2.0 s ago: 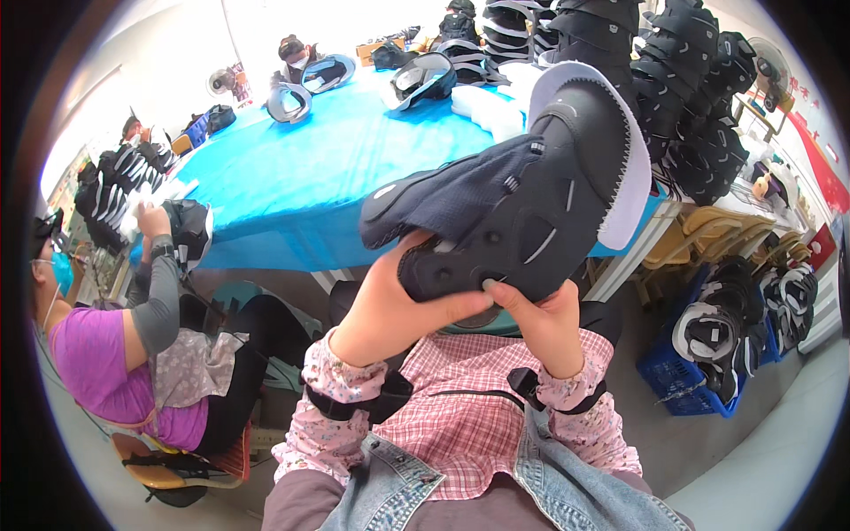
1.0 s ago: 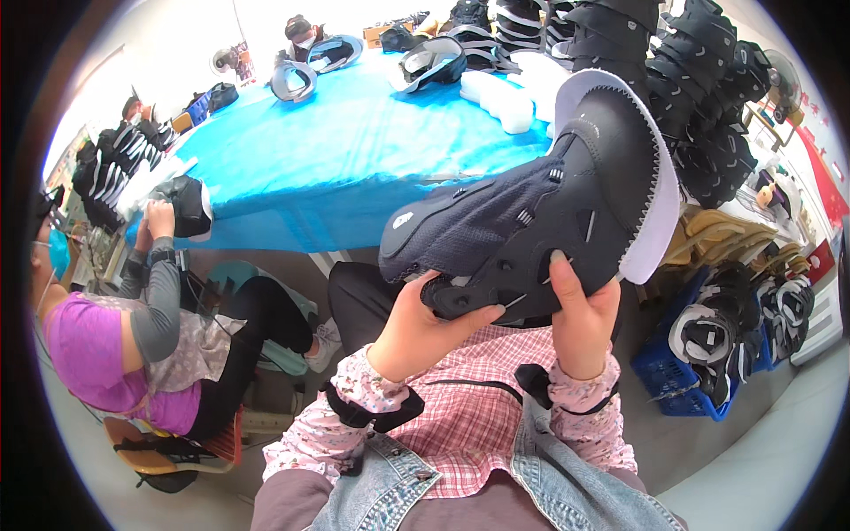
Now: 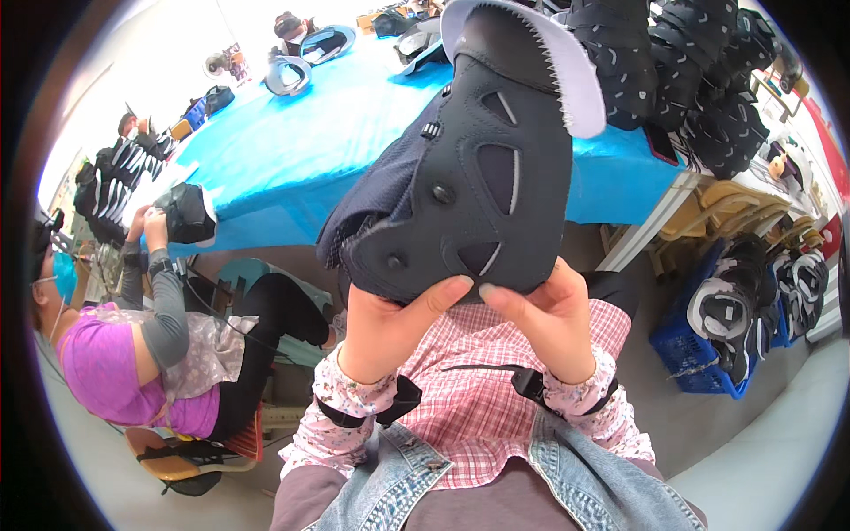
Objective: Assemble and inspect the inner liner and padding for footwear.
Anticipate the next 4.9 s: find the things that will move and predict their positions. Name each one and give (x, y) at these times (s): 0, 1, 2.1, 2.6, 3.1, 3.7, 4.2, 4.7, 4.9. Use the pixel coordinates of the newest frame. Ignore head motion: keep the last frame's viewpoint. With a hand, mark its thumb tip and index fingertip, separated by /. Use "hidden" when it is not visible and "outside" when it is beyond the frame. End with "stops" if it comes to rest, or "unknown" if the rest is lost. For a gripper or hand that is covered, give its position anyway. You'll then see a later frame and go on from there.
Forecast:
black shoe upper with white trim: (471, 179) (510, 197) (527, 249) (524, 228) (533, 239) (532, 242) (506, 269) (502, 271) (499, 272)
left hand: (460, 274)/(451, 243) (472, 276)/(468, 253) (469, 316)/(468, 288) (501, 286)/(467, 203) (496, 265)/(487, 229) (489, 267)/(483, 239) (428, 247)/(459, 216) (432, 247)/(457, 234) (431, 246)/(457, 233)
right hand: (488, 297)/(495, 248) (504, 285)/(504, 262) (552, 254)/(549, 237) (614, 223)/(575, 196) (534, 262)/(540, 225) (520, 267)/(525, 241) (585, 252)/(543, 235) (572, 250)/(539, 237) (575, 250)/(534, 238)

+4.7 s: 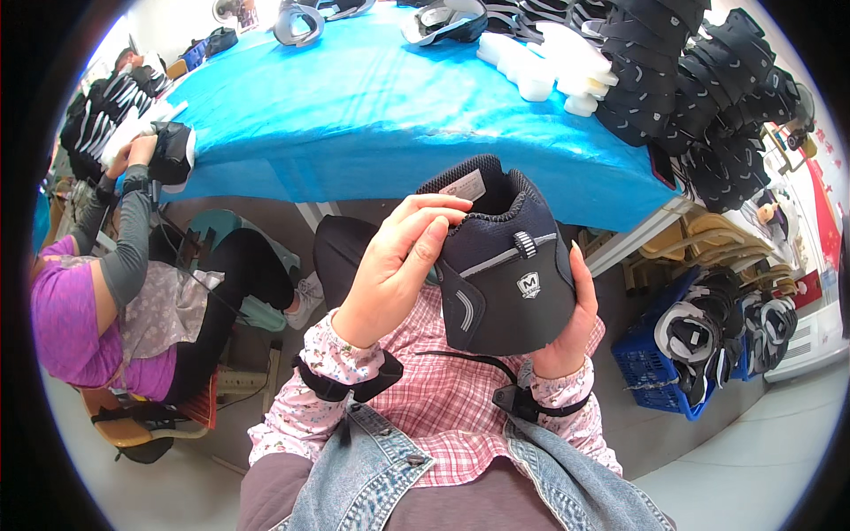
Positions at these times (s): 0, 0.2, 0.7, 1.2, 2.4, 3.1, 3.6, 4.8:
black shoe upper with white trim: (505, 259) (502, 260) (501, 264) (499, 264) (537, 271) (536, 272) (534, 270) (519, 308)
right hand: (574, 250)/(543, 231) (577, 250)/(539, 231) (583, 270)/(540, 240) (575, 273)/(541, 241) (447, 339)/(443, 312) (432, 358)/(429, 332) (435, 359)/(430, 330) (414, 333)/(406, 299)

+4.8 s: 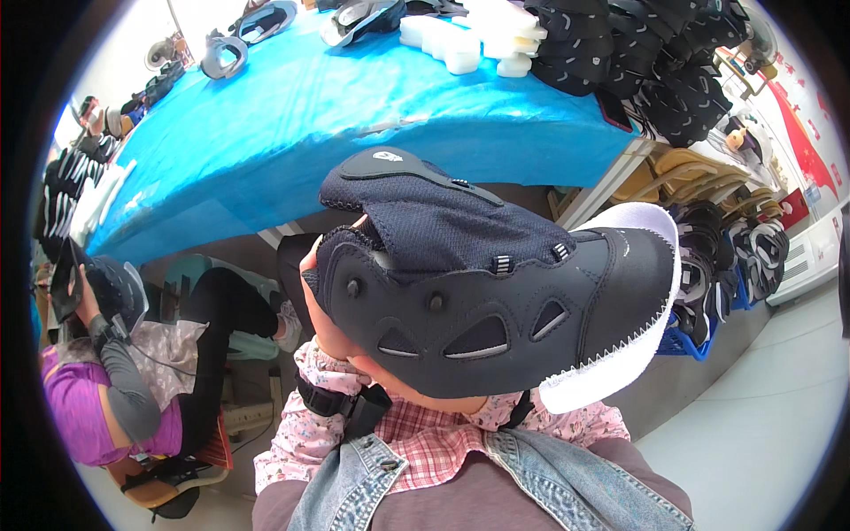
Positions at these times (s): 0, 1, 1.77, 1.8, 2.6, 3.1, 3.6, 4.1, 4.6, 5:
black shoe upper with white trim: (481, 289) (430, 249) (411, 319) (413, 317) (415, 296) (446, 263) (458, 228) (415, 217) (435, 196) (361, 151)
left hand: (313, 254)/(352, 234) (415, 257)/(384, 203) (461, 213)/(404, 206) (461, 212)/(405, 205) (419, 260)/(407, 219) (439, 255)/(415, 227) (446, 259)/(427, 220) (404, 281)/(404, 234) (376, 204)/(374, 124) (410, 204)/(387, 157)
right hand: (380, 337)/(361, 307) (467, 262)/(436, 241) (460, 273)/(430, 255) (446, 288)/(422, 266) (511, 228)/(455, 223) (475, 248)/(471, 220) (457, 253)/(463, 223) (485, 235)/(528, 174) (452, 209)/(474, 170) (452, 165)/(455, 151)

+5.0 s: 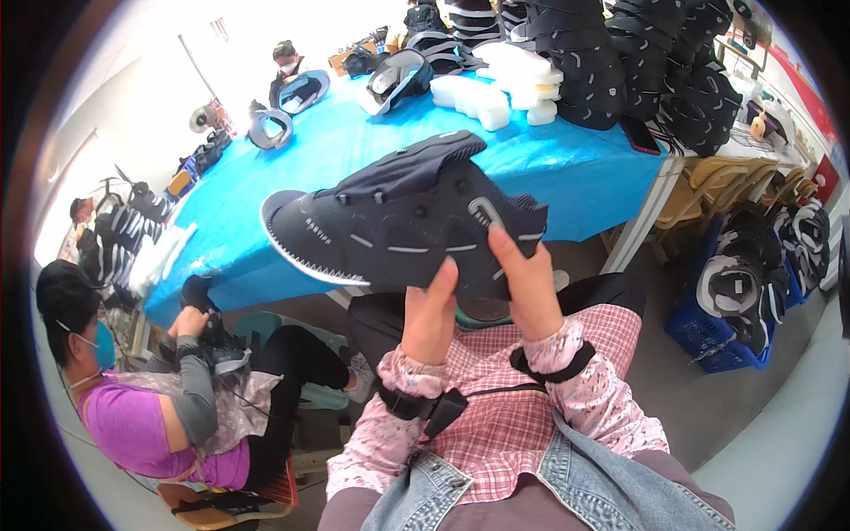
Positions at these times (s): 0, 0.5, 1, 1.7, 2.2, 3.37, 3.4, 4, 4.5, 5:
black shoe upper with white trim: (414, 223) (398, 226) (395, 231) (383, 233) (400, 216) (372, 249) (371, 248) (394, 262) (402, 260) (404, 261)
left hand: (461, 266)/(438, 225) (419, 270)/(406, 237) (428, 265)/(398, 234) (466, 295)/(414, 261) (502, 319)/(439, 272) (430, 278)/(414, 245) (429, 279)/(413, 246) (398, 268)/(411, 243) (389, 272)/(410, 247) (401, 277)/(416, 253)
right hand: (492, 228)/(495, 212) (472, 245)/(493, 200) (447, 235)/(452, 201) (474, 201)/(489, 177) (498, 181)/(520, 173) (458, 242)/(475, 211) (458, 243)/(474, 211) (445, 216)/(448, 195) (484, 208)/(470, 198) (494, 212)/(481, 203)

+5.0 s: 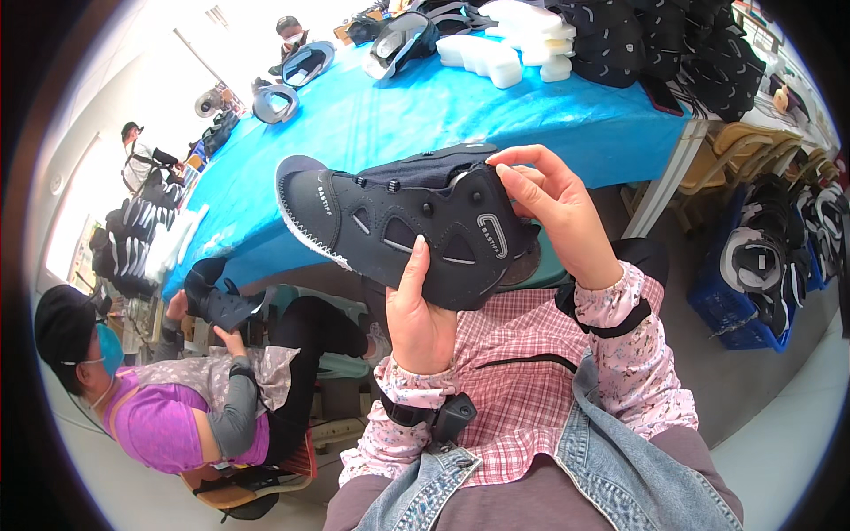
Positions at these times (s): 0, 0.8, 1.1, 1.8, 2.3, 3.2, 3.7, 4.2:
black shoe upper with white trim: (414, 226) (422, 234) (422, 234) (422, 222) (406, 212) (418, 219) (783, 64) hidden
left hand: (412, 243)/(428, 217) (405, 241)/(425, 216) (407, 238)/(438, 214) (390, 245)/(425, 214) (376, 239)/(409, 205) (378, 239)/(403, 212) (464, 231)/(483, 226) (379, 294)/(364, 282)
right hand: (509, 171)/(496, 161) (509, 205)/(499, 214) (479, 240)/(491, 220) (464, 256)/(494, 215) (482, 247)/(498, 211) (493, 271)/(512, 220) unknown

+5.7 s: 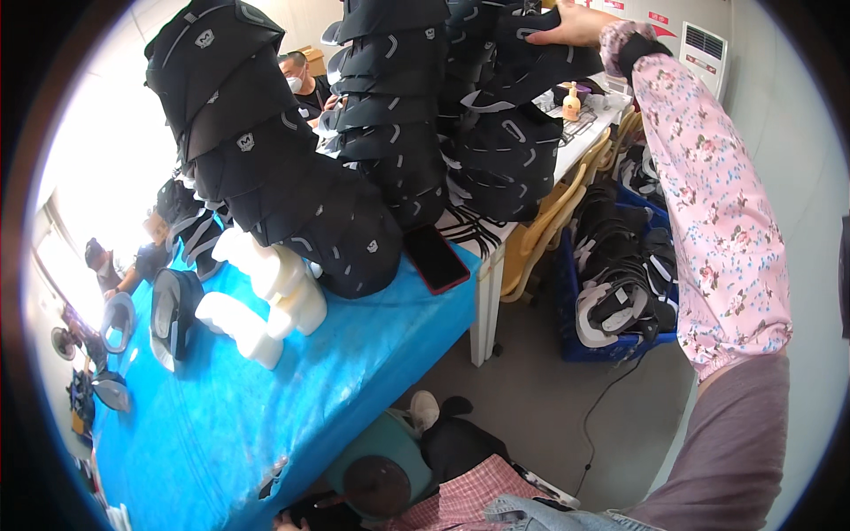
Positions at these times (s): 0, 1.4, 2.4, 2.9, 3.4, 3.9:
black shoe upper with white trim: (534, 64) (526, 107) (522, 118) (524, 114) (534, 104) (537, 101)
right hand: (525, 42)/(536, 27) (555, 95)/(573, 76) (551, 145)/(546, 72) (569, 138)/(549, 70) (591, 124)/(550, 49) (579, 122)/(605, 79)

